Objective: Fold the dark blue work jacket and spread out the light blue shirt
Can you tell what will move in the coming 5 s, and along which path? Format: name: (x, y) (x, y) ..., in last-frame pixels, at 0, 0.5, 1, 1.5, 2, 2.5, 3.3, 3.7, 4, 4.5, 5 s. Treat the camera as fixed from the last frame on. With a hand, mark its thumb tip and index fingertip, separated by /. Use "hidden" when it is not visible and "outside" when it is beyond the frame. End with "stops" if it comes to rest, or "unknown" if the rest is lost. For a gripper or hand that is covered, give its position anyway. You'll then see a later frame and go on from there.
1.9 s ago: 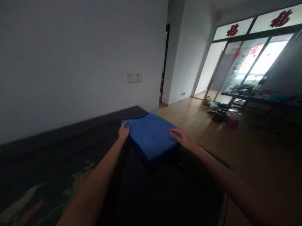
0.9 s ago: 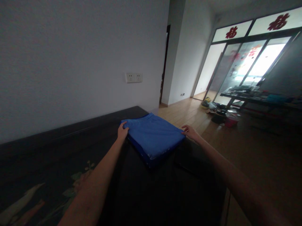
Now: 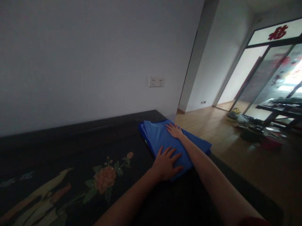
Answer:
left hand: (184, 168)/(183, 155) (188, 176)/(186, 161) (185, 175)/(187, 160) (165, 146)/(164, 139) (156, 139)/(152, 132) (98, 173)/(106, 167) outside outside outside outside outside
right hand: (167, 129)/(166, 125) (140, 130)/(144, 125) (137, 138)/(140, 129) (187, 140)/(188, 134) unknown

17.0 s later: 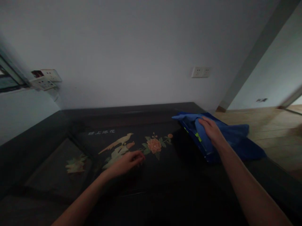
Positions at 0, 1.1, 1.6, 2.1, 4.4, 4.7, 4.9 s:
light blue work shirt with reflective stripe: (215, 131) (148, 163) (135, 157) (137, 161) (145, 159) (144, 161) (144, 162)
left hand: (144, 158)/(144, 161) (117, 136)/(122, 130) (115, 209)/(127, 188) outside (76, 132)/(66, 129) (95, 143)/(90, 137) (120, 155)/(121, 151)
right hand: (197, 120)/(195, 124) (175, 180)/(173, 172) unknown

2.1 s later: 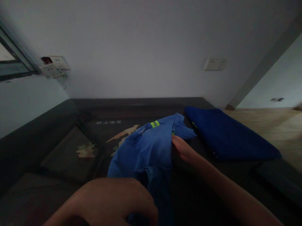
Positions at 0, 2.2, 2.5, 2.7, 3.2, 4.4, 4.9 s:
light blue work shirt with reflective stripe: (149, 151) (152, 151) (153, 152) (153, 153) (152, 152) hidden (153, 163)
left hand: outside (88, 119)/(78, 115) (105, 131)/(100, 125) (130, 144)/(130, 141) (126, 177)/(134, 162) unknown

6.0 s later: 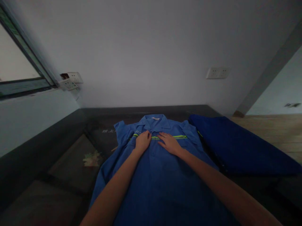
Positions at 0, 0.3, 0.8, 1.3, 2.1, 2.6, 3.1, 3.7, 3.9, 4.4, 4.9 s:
light blue work shirt with reflective stripe: (156, 166) (156, 166) (156, 159) (157, 162) (157, 161) (157, 161) (157, 162) (157, 162) (157, 162) (157, 163) (159, 164)
left hand: (151, 134)/(150, 135) (152, 132)/(152, 133) (153, 132)/(154, 134) (153, 133)/(154, 137) (155, 136)/(152, 138) (156, 136)/(152, 139) (157, 138)/(152, 139) (155, 137)/(153, 141) (153, 136)/(153, 140) stops
right hand: (158, 142)/(156, 136) (159, 137)/(157, 133) (154, 133)/(156, 135) (155, 133)/(158, 136) (156, 133)/(159, 135) stops

